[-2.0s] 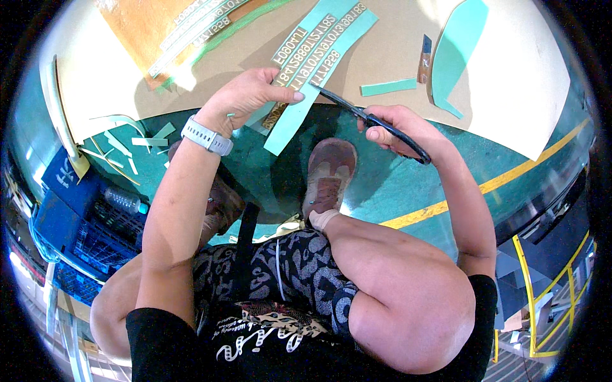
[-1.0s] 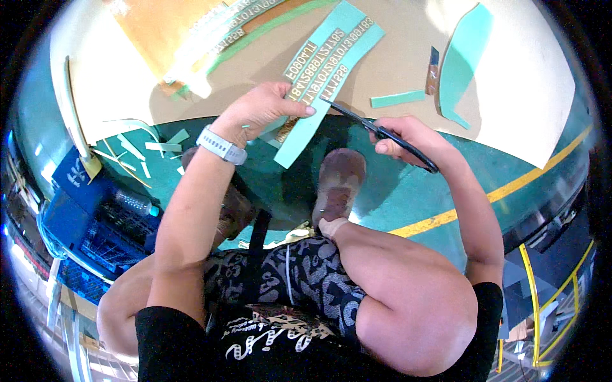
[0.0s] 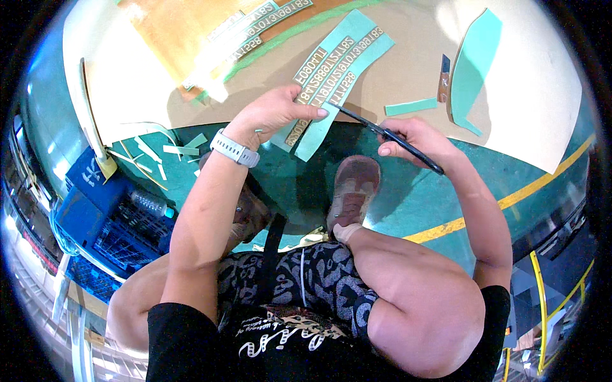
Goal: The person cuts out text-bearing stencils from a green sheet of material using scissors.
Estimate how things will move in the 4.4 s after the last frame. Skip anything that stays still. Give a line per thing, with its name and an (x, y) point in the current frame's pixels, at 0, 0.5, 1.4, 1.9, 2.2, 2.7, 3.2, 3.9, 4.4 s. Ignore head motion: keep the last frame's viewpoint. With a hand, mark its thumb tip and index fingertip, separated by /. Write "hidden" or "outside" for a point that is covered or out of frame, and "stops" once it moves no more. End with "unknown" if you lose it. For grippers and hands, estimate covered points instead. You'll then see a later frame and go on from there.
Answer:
green stencil sheet with lettering: (333, 76) (334, 77) (338, 77) (334, 74) (335, 75) (335, 76) (333, 74) (350, 76) (366, 52)
black scissors: (385, 133) (383, 134) (381, 136) (378, 136) (379, 137) (379, 137) (375, 139) (413, 84) (418, 90)
wide green offcut strip: hidden hidden hidden hidden hidden hidden hidden (306, 140) (296, 79)
left hand: (326, 114)/(323, 102) (331, 116)/(324, 105) (326, 119)/(322, 112) (325, 116)/(320, 107) (326, 117)/(321, 107) (329, 117)/(323, 107) (321, 119)/(319, 109) (344, 125)/(344, 112) (315, 60)/(307, 45)
right hand: (375, 153)/(388, 145) (374, 153)/(386, 148) (376, 158)/(386, 145) (373, 161)/(378, 145) (373, 160)/(380, 146) (371, 156)/(383, 147) (368, 161)/(377, 146) (380, 79)/(394, 67) (391, 79)/(405, 68)

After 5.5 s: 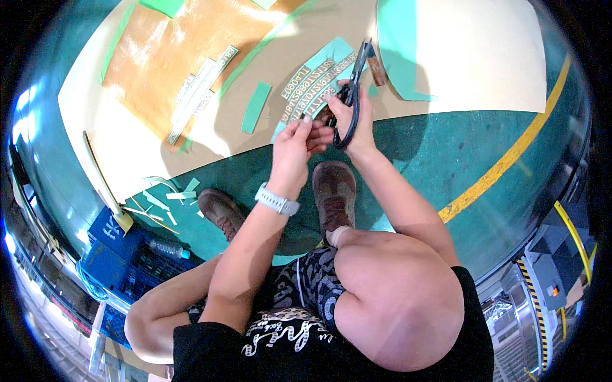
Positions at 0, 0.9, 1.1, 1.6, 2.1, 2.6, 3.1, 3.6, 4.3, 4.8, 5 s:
black scissors: (352, 91) (362, 150) (362, 150) (360, 145) stops
left hand: (306, 117)/(316, 122) (320, 96)/(322, 92) (323, 98)/(324, 93) stops
right hand: (328, 95)/(341, 85) (357, 159)/(352, 151) (354, 160)/(352, 148) (356, 154)/(351, 146) (353, 154)/(353, 144) (356, 152)/(354, 145) (354, 151)/(357, 150) (353, 150)/(357, 152) stops

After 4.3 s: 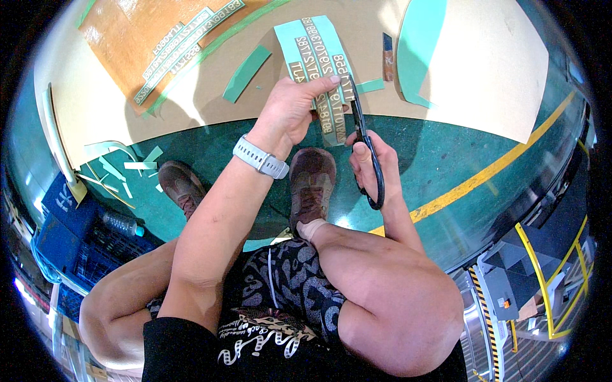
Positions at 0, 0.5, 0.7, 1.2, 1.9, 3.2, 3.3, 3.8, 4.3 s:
green stencil sheet with lettering: (317, 71) (315, 70) (313, 70) (314, 72) (315, 74) (318, 78) (319, 78) (325, 81) (336, 81)
black scissors: (361, 134) (361, 134) (359, 133) (359, 132) (360, 129) (359, 126) (360, 126) (364, 124) (366, 122)
left hand: (335, 77)/(337, 73) (335, 76)/(336, 70) (335, 78)/(336, 72) (336, 82)/(336, 74) (339, 84)/(338, 80) (341, 91)/(341, 83) (341, 91)/(340, 84) (347, 96)/(346, 87) (350, 97)/(350, 89)
right hand: (348, 143)/(349, 147) (347, 142)/(350, 148) (348, 141)/(350, 148) (348, 138)/(350, 149) (354, 132)/(347, 143) (355, 127)/(348, 140) (355, 128)/(347, 141) (359, 122)/(352, 136) (368, 117)/(349, 127)

